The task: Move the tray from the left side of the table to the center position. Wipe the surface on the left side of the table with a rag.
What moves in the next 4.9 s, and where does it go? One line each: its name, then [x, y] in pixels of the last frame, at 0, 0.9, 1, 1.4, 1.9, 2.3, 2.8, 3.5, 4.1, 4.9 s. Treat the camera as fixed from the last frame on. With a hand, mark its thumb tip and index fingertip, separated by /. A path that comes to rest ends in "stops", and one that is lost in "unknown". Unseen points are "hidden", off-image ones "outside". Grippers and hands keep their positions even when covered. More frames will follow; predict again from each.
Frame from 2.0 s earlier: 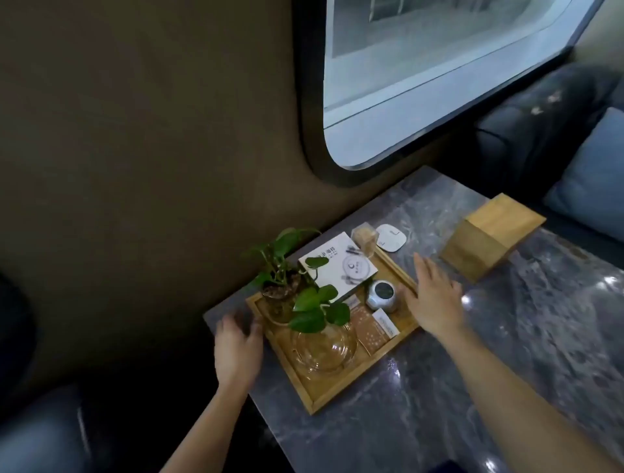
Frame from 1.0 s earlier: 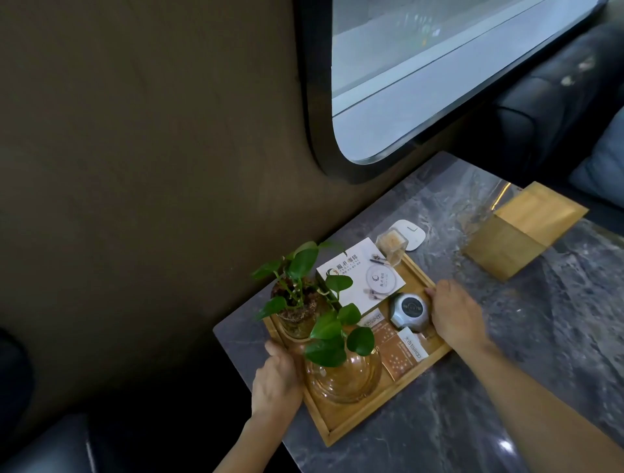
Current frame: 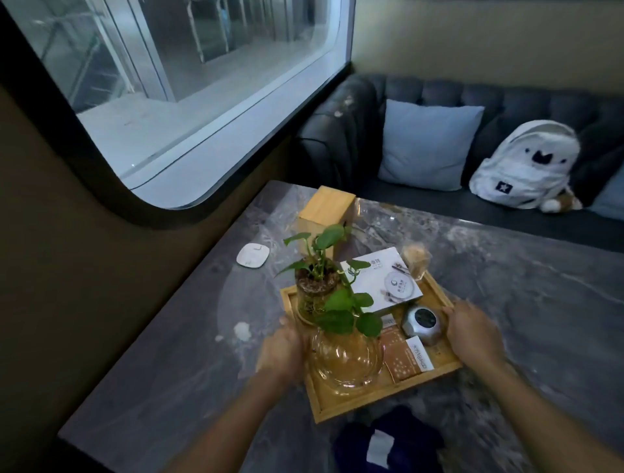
wooden tray with plant and small items: [369, 339] [409, 329] [416, 323] stops
purple rag: [388, 444] [388, 444] [388, 444] [388, 444] [394, 456] [371, 450] [303, 338] [277, 311] [201, 453] [300, 301]
left hand: [297, 332]/[286, 318] [347, 300]/[333, 299] [341, 300]/[327, 295] [293, 350]/[276, 332] [289, 402]/[268, 362] [278, 386]/[255, 360] [189, 373]/[155, 358] [189, 375]/[167, 371] [129, 393]/[156, 366] [137, 385]/[158, 365]
right hand: [448, 304]/[453, 308] [488, 317]/[503, 324] [489, 316]/[507, 318] [450, 345]/[456, 347] outside/[364, 429] outside/[345, 435] [285, 353]/[282, 322] [241, 313]/[239, 293] outside/[156, 455] [276, 312]/[273, 280]

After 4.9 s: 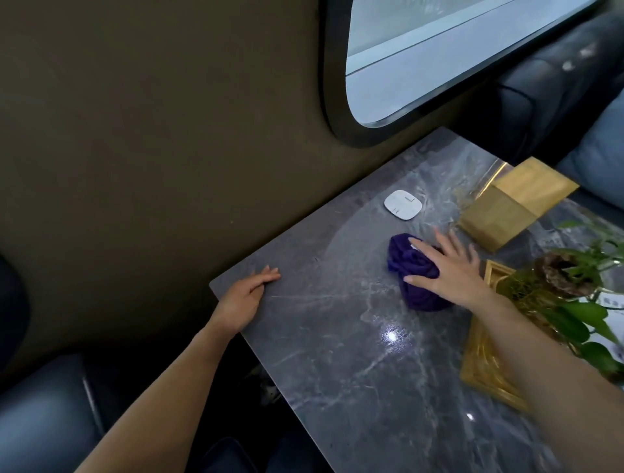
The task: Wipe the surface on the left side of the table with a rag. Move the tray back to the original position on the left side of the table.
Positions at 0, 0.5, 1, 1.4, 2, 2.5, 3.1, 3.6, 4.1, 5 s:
wooden tray with plant and small items: [556, 353] [556, 353] [556, 353] [556, 353] [556, 353] [556, 353] [555, 367] [547, 371] [474, 353] [339, 333]
purple rag: [417, 271] [375, 312] [269, 455] [326, 421] outside outside stops
left hand: [262, 281]/[280, 271] [277, 291]/[280, 266] [277, 291]/[280, 267] [298, 297]/[280, 268] [425, 383]/[403, 329] [424, 362]/[405, 338] [487, 329]/[462, 322] [473, 321]/[461, 307] [395, 328]/[388, 322] [270, 359]/[267, 370]
right hand: [404, 275]/[411, 240] [356, 330]/[353, 301] outside/[246, 460] [325, 453]/[311, 402] outside/[517, 470] outside/[558, 449] outside outside [587, 352]/[587, 361] [404, 276]/[414, 280]

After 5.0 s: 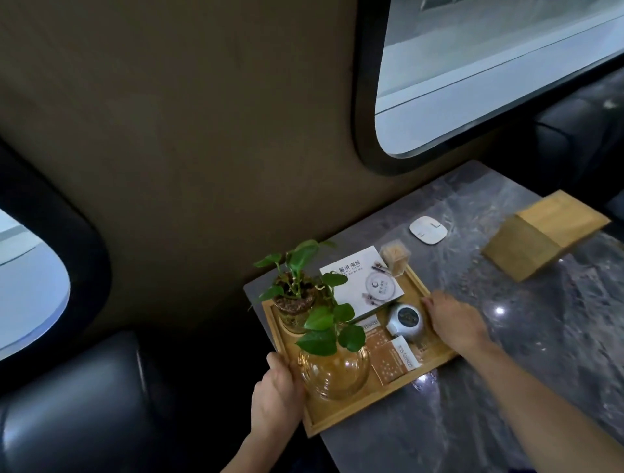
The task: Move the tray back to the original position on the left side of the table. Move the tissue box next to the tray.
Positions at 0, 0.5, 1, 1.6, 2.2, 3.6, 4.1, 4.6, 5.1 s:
wooden tray with plant and small items: [357, 343] [360, 341] [360, 341] [336, 306] [324, 293] [358, 265] stops
wooden tissue box: [544, 235] [544, 235] [544, 235] [544, 235] [544, 235] [540, 238] [540, 241] [559, 244] [508, 266]
left hand: [292, 356]/[288, 366] [304, 378]/[278, 342] [355, 424]/[276, 355] [342, 374]/[261, 328] [325, 358]/[255, 313] [549, 221]/[516, 212] [571, 213]/[544, 193] [550, 197]/[565, 231] [524, 215]/[524, 234]
right hand: [424, 295]/[435, 301] [427, 303]/[441, 291] [430, 365]/[444, 301] [405, 321]/[404, 268] [391, 309]/[391, 257] [595, 244]/[614, 241] [577, 202]/[600, 220] [519, 209]/[548, 190] [568, 226]/[594, 215]

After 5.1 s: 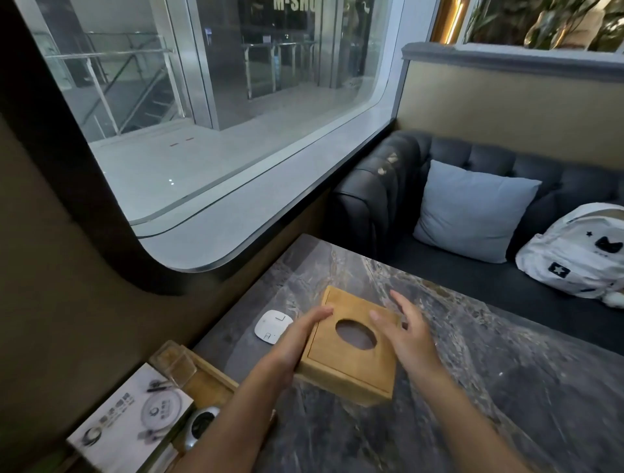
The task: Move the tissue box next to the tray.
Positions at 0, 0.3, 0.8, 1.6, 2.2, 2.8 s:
wooden tissue box: [349, 346] [341, 392] [343, 397] [275, 346] [235, 330] [222, 325]
left hand: [333, 308]/[341, 325] [329, 350]/[340, 365] [316, 369]/[295, 357] [252, 327]/[248, 327] [262, 347]/[232, 316] [236, 346]/[218, 314]
right hand: [369, 309]/[386, 287] [356, 359]/[370, 342] [366, 369]/[387, 367] [299, 327]/[313, 318] [256, 340]/[267, 317] [240, 328]/[259, 313]

